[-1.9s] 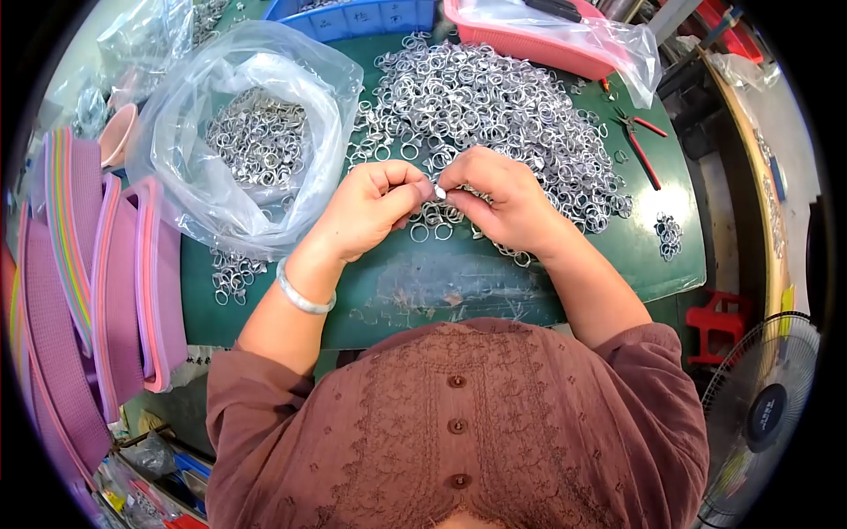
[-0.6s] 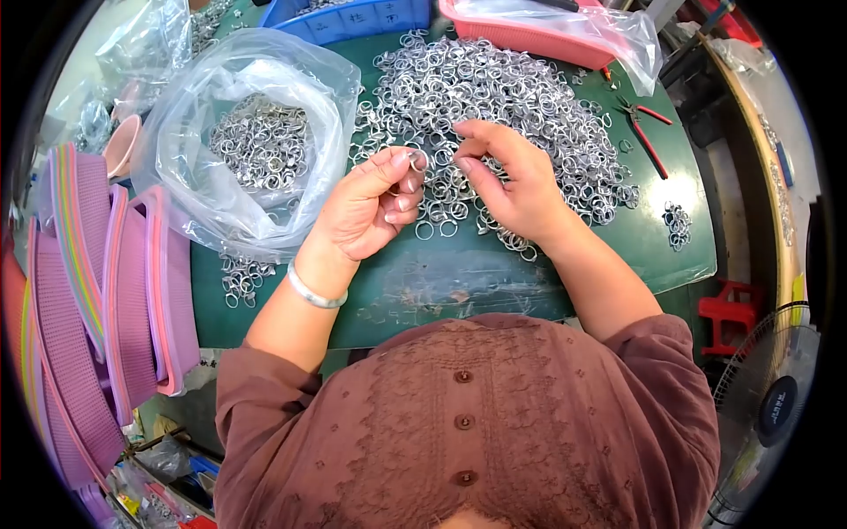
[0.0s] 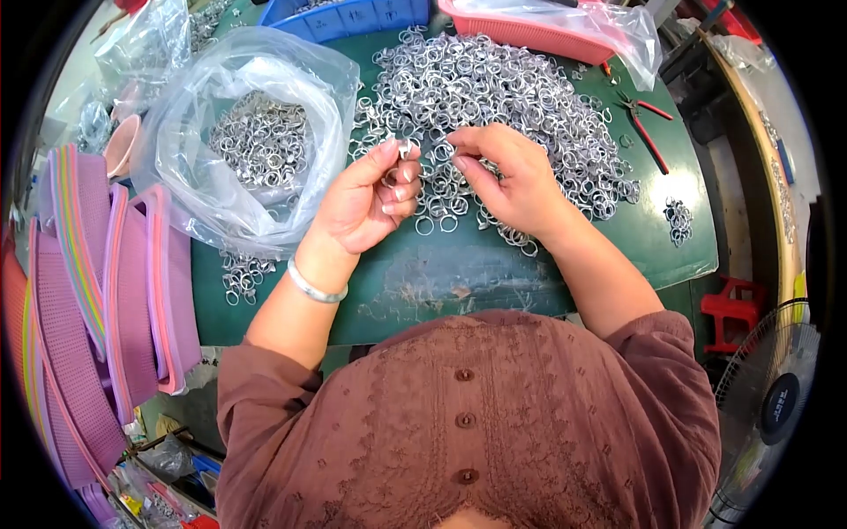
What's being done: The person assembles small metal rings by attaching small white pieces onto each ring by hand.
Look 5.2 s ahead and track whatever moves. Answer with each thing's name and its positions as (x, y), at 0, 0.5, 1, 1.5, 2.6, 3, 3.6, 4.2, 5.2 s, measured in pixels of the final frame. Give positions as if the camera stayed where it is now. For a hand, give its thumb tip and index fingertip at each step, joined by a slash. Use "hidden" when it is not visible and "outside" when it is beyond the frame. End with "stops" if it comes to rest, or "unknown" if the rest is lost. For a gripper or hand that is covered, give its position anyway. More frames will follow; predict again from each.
silver metal ring: (406, 148) (394, 173) hidden hidden hidden hidden hidden hidden hidden
silver ring with flat white top: (447, 222) (447, 203) (446, 184) (445, 184) (443, 176) stops
left hand: (388, 142)/(406, 154) (378, 146)/(405, 147) (427, 178)/(435, 183) (449, 203)/(435, 180) (442, 190)/(435, 190) (439, 184)/(433, 185) (441, 187)/(436, 189) (443, 188)/(439, 187) (439, 182)/(437, 178)
right hand: (464, 161)/(457, 143) (460, 216)/(463, 215) (455, 189)/(450, 171) (457, 185)/(443, 147) (455, 177)/(449, 164) (455, 170)/(447, 170) (457, 173)/(449, 173) stops

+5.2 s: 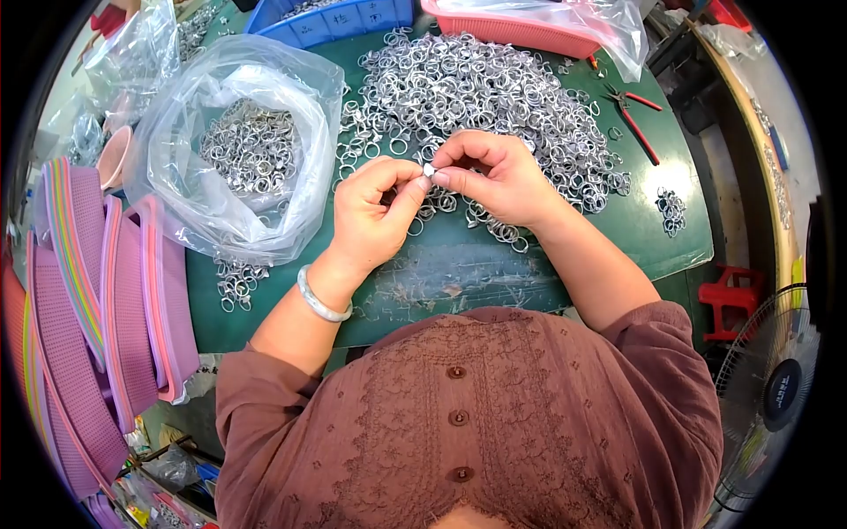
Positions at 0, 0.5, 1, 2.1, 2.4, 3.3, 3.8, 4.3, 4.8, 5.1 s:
left hand: (425, 182)/(423, 178) (418, 178)/(420, 183) (409, 177)/(411, 186) (411, 180)/(414, 192) (407, 174)/(414, 193) (428, 186)/(423, 185) (428, 188)/(424, 189) (428, 188)/(425, 191) (428, 190)/(426, 189) (427, 184)/(433, 180)

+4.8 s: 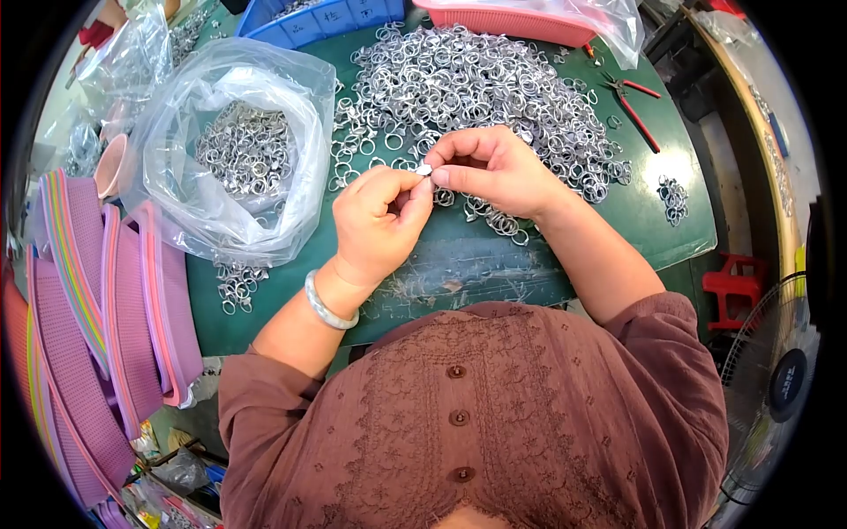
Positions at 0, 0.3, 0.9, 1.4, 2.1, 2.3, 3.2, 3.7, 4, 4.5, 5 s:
silver metal ring: hidden hidden hidden hidden hidden hidden (401, 193) (401, 200) (405, 212) hidden hidden
silver ring with flat white top: (423, 171) (425, 164) (426, 165) (423, 164) (425, 164) (425, 165) (674, 190) hidden hidden hidden hidden
silver ring with flat white top: hidden hidden hidden hidden hidden hidden (521, 237) (521, 237) (519, 236) (419, 162) (423, 165)
left hand: (424, 185)/(421, 184) (423, 178)/(428, 175) (417, 169)/(422, 175) (419, 174)/(424, 177) (423, 179)/(428, 175) (424, 181)/(428, 175) (403, 165)/(415, 155) (406, 177)/(422, 162) (420, 183)/(436, 177) (410, 172)/(417, 175) (411, 167)/(417, 175)
right hand: (436, 175)/(428, 173) (436, 166)/(435, 159) (440, 166)/(441, 163) (441, 162)/(433, 157) (437, 161)/(426, 161) (439, 164)/(423, 165) (666, 188)/(668, 184) (554, 250)/(550, 239) (534, 245)/(531, 243) (426, 157)/(423, 161) (428, 176)/(420, 158)

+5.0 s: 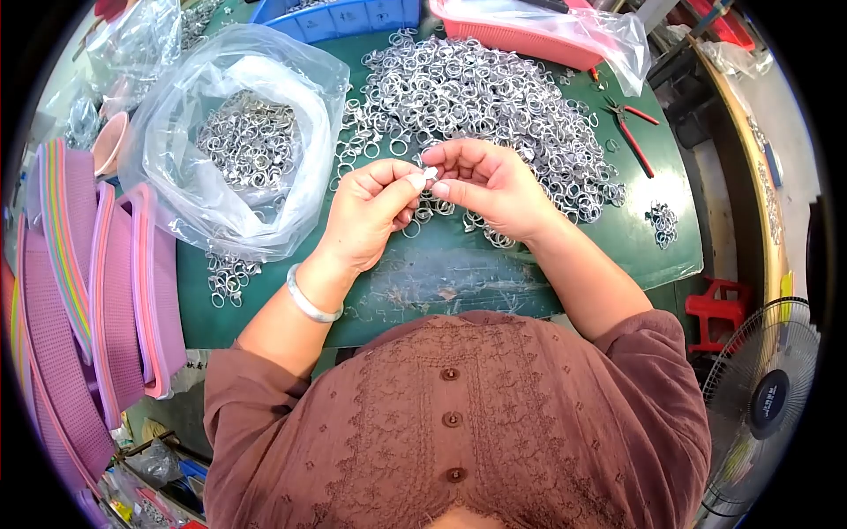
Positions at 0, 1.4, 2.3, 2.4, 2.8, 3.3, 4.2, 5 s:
silver ring with flat white top: (430, 173) (387, 148) (423, 180) (414, 167) (388, 150) hidden hidden hidden
silver ring with flat white top: (412, 229) (412, 229) (412, 229) (412, 229) (412, 229) (429, 183) (435, 179) (430, 176)
left hand: (420, 175)/(425, 182) (377, 147)/(403, 146) (407, 171)/(417, 183) (395, 158)/(407, 169) (369, 149)/(387, 147) (394, 164)/(400, 174) (431, 179)/(432, 186) (421, 176)/(431, 180)
right hand: (437, 184)/(429, 166) (441, 192)/(435, 176) (436, 198)/(431, 176) (436, 198)/(433, 182) (413, 231)/(417, 225) (433, 197)/(434, 168) (446, 190)/(436, 153) (443, 191)/(439, 163)

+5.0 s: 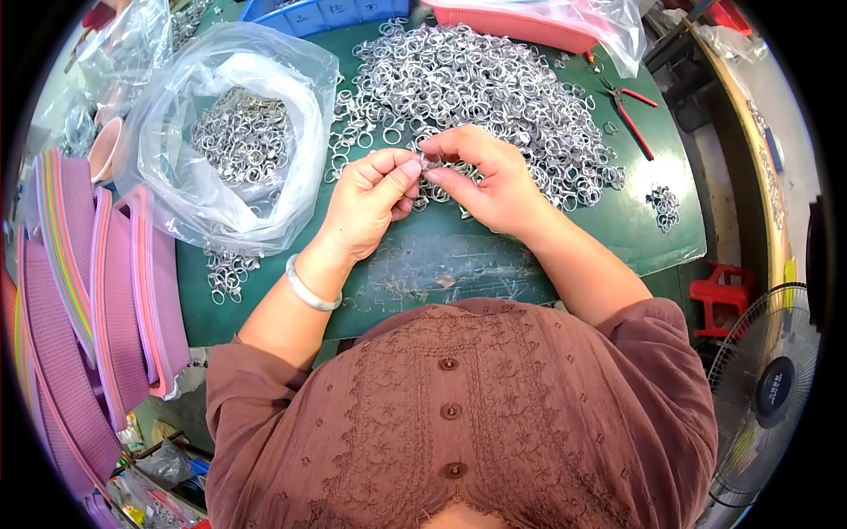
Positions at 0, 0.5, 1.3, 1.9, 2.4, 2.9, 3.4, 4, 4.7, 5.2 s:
silver metal ring: hidden hidden (375, 171) hidden hidden (392, 197) hidden hidden hidden (380, 191)
small metal piece: hidden hidden hidden (457, 157) (674, 204) hidden hidden hidden hidden hidden
silver ring with flat white top: hidden hidden hidden hidden hidden hidden (485, 203) (415, 154) (432, 168) (408, 155)
left hand: (414, 163)/(424, 167) (401, 153)/(425, 152) (367, 143)/(391, 138) (402, 159)/(411, 164) (407, 161)/(419, 162) (407, 163)/(423, 163) (425, 175)/(435, 187) (414, 169)/(416, 169) (426, 185)/(426, 159) (393, 145)/(412, 157)
right hand: (436, 177)/(430, 149) (442, 166)/(438, 133) (435, 202)/(431, 191) (468, 159)/(469, 156) (675, 204)/(678, 204) (537, 237)/(541, 231) (496, 210)/(498, 205) (432, 171)/(432, 158) (445, 175)/(446, 166) (450, 165)/(448, 154)

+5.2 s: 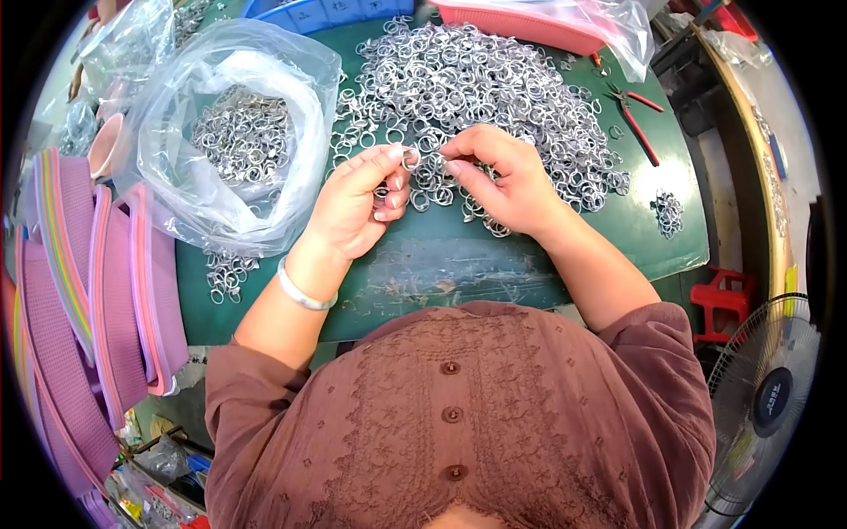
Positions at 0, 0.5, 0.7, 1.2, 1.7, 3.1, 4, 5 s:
silver metal ring: (381, 194) (379, 193) (379, 190) (376, 178) (379, 186) hidden (390, 199) (384, 188)
silver ring with flat white top: hidden hidden hidden hidden hidden (433, 176) (420, 157) hidden
left hand: (395, 148)/(415, 159) (386, 143)/(410, 159) (383, 141)/(408, 156) (366, 147)/(391, 141) (385, 153)/(403, 154) (418, 172)/(426, 175) (403, 155)/(424, 164) (388, 155)/(410, 155)
right hand: (453, 169)/(452, 158) (455, 166)/(454, 156) (456, 164)/(456, 155) (457, 195)/(454, 194) (450, 190)/(448, 190) (444, 180)/(440, 162) (444, 181)/(442, 146) (456, 222)/(454, 216)

